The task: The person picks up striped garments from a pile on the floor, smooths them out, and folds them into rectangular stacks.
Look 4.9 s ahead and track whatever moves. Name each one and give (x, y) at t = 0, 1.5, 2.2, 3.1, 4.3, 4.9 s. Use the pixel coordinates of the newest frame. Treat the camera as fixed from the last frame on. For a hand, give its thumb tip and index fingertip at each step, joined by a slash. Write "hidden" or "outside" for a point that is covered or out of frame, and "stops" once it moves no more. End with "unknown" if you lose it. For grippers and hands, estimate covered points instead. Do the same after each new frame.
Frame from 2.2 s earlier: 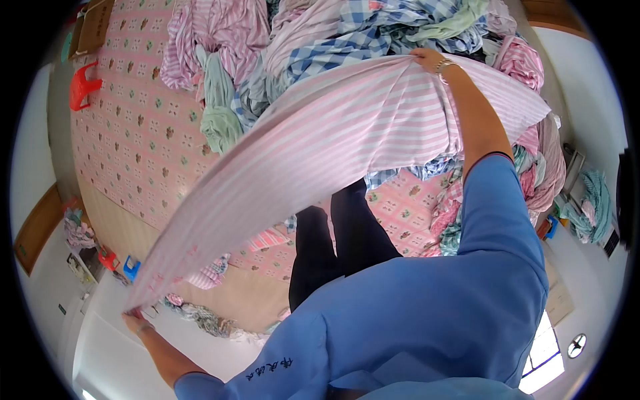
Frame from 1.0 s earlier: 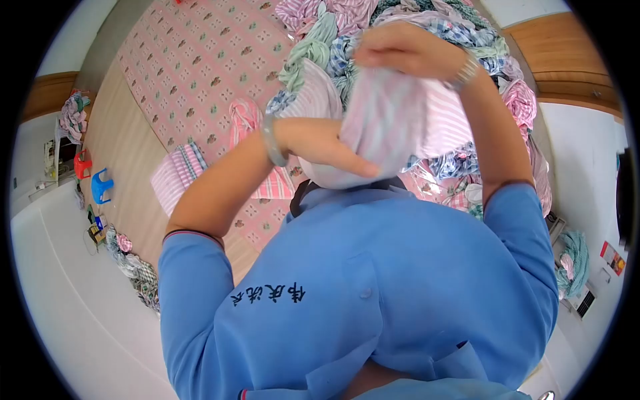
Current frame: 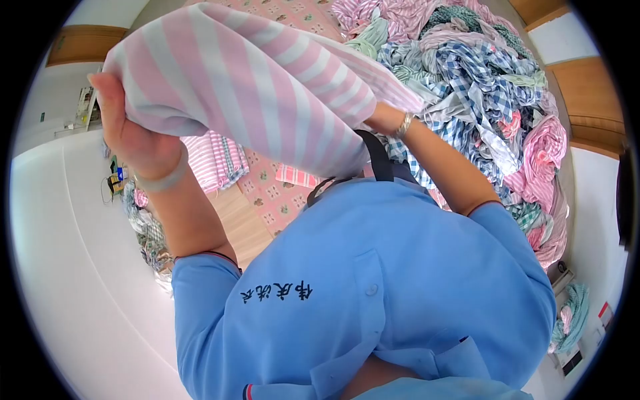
pale pink and white striped sheet: (260, 90) (229, 163) (354, 218) (224, 311) (187, 299) (241, 270)
left hand: (93, 83)/(136, 40) (118, 198)/(124, 189) (321, 284)/(325, 275) (214, 353)/(208, 344) (173, 351)/(173, 345) (280, 297)/(287, 291)
right hand: (348, 96)/(333, 94) (186, 4)/(182, 5) (397, 146)/(394, 148) (154, 229)/(155, 223) (122, 273)/(121, 267) (235, 224)/(240, 221)

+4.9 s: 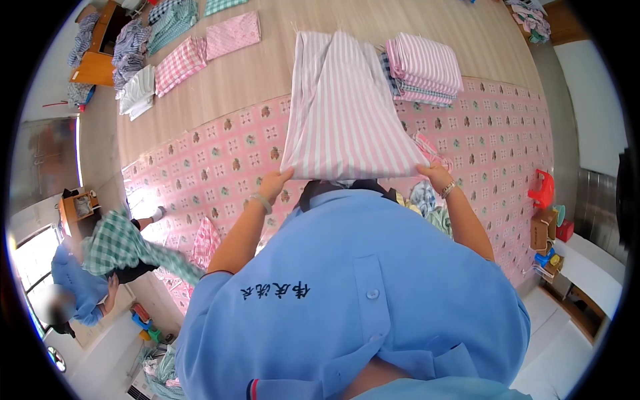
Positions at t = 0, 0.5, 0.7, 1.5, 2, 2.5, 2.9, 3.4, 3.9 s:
pale pink and white striped sheet: (342, 115) (325, 100) (329, 78) (344, 104) (342, 110) (340, 117) (344, 130) stops
left hand: (292, 165)/(294, 169) (236, 39)/(246, 45) outside (317, 162)/(315, 167) (308, 128)/(309, 130) (321, 140)/(309, 143) (320, 156)/(317, 160) (306, 123)/(303, 130) (324, 139)/(314, 140)
right hand: (419, 163)/(415, 163) (438, 38)/(428, 40) outside (393, 151)/(393, 153) (379, 111)/(379, 114) (367, 127)/(371, 129) (376, 145)/(377, 147) (376, 111)/(380, 114) (367, 128)/(368, 131)

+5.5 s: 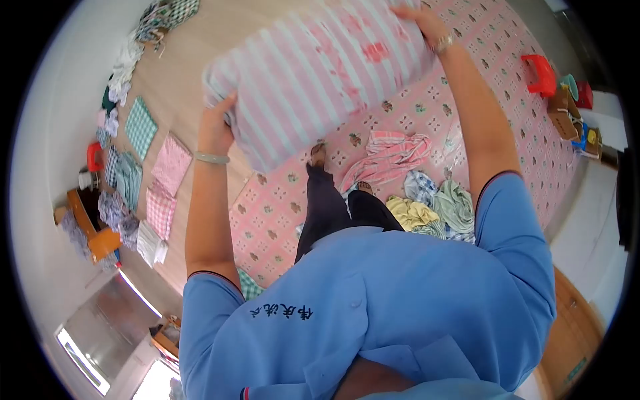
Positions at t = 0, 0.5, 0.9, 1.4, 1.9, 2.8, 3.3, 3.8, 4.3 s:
pale pink and white striped sheet: (318, 78) (339, 55) stops
bright pink and white striped sheet: hidden hidden (420, 351) (420, 351) (420, 351) (420, 351) (420, 351) (425, 353) (439, 372)
left hand: (236, 93)/(235, 80) (282, 89)/(274, 86) (273, 141)/(273, 140) (342, 133)/(340, 129) (423, 301)/(425, 293) (487, 311)/(486, 305) (436, 326)/(433, 322) (437, 332)/(434, 327) (460, 371)/(452, 366)
right hand: (398, 6)/(396, 5) (377, 44)/(388, 40) (368, 226)/(371, 232) (372, 265)/(369, 262) (332, 348)/(330, 344) (421, 361)/(419, 358) (436, 350)/(436, 349) (433, 353)/(432, 351) (447, 382)/(445, 373)

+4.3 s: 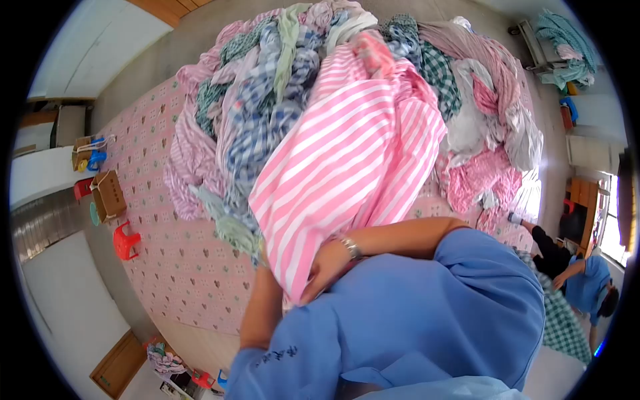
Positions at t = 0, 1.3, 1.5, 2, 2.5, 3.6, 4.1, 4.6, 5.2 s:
bright pink and white striped sheet: (345, 160) (322, 338) (351, 315) (351, 293) outside (308, 357) (307, 355) (307, 353) (302, 368)
left hand: (273, 204)/(296, 192) outside (240, 370)/(241, 360) (263, 349)/(265, 342) unknown
right hand: (298, 285)/(298, 280) (449, 220)/(437, 213) (482, 284)/(479, 271) (428, 297)/(433, 288) unknown

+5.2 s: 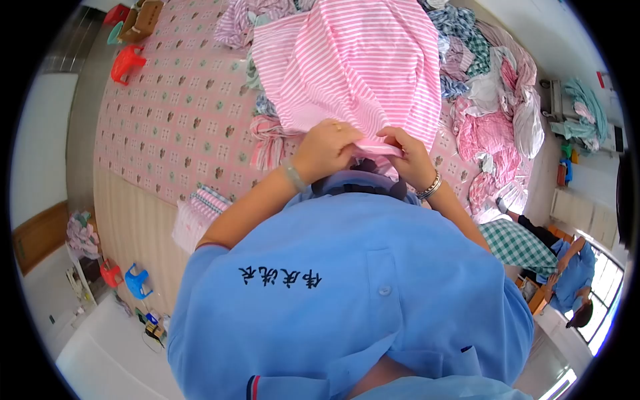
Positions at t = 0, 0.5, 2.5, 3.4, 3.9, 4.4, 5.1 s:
bright pink and white striped sheet: (355, 75) (409, 99) (301, 74) (320, 59) (257, 139) (277, 136) (386, 133)
left hand: (358, 143)/(371, 131) (347, 117)/(355, 109) (272, 163)/(240, 154) (234, 154)/(231, 150) (261, 179)/(266, 179) (269, 153)/(273, 154) (313, 131)/(316, 126)
right hand: (398, 146)/(387, 132) (583, 244)/(588, 233) unknown

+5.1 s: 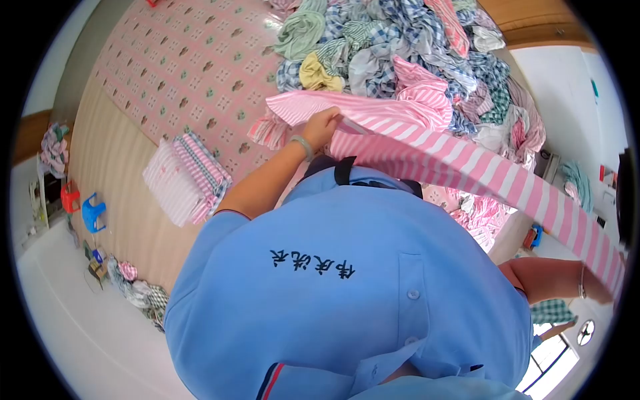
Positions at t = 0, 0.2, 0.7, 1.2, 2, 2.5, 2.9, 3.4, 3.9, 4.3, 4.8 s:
bright pink and white striped sheet: (425, 145) (437, 132) (430, 141) (410, 133) (428, 175) (423, 165) (413, 120) (434, 123) (438, 121) (436, 121) (395, 119)
left hand: (344, 117)/(348, 113) (420, 143)/(423, 134) (357, 130)/(358, 117) (319, 110)/(309, 95) (297, 114)/(297, 117) (254, 130)/(249, 131) (391, 88)/(391, 87) (412, 106)/(414, 102) (413, 114)/(414, 111) (415, 120)/(421, 113) (331, 102)/(333, 92)
right hand: (580, 207)/(587, 192) (469, 173)/(467, 146) (500, 173)/(497, 154) (462, 151)/(456, 131) (505, 265)/(508, 241) (560, 238)/(568, 230) (415, 139)/(408, 123) (413, 127)/(406, 120) (416, 122)/(410, 118) (427, 124)/(422, 120) (453, 107)/(446, 107)

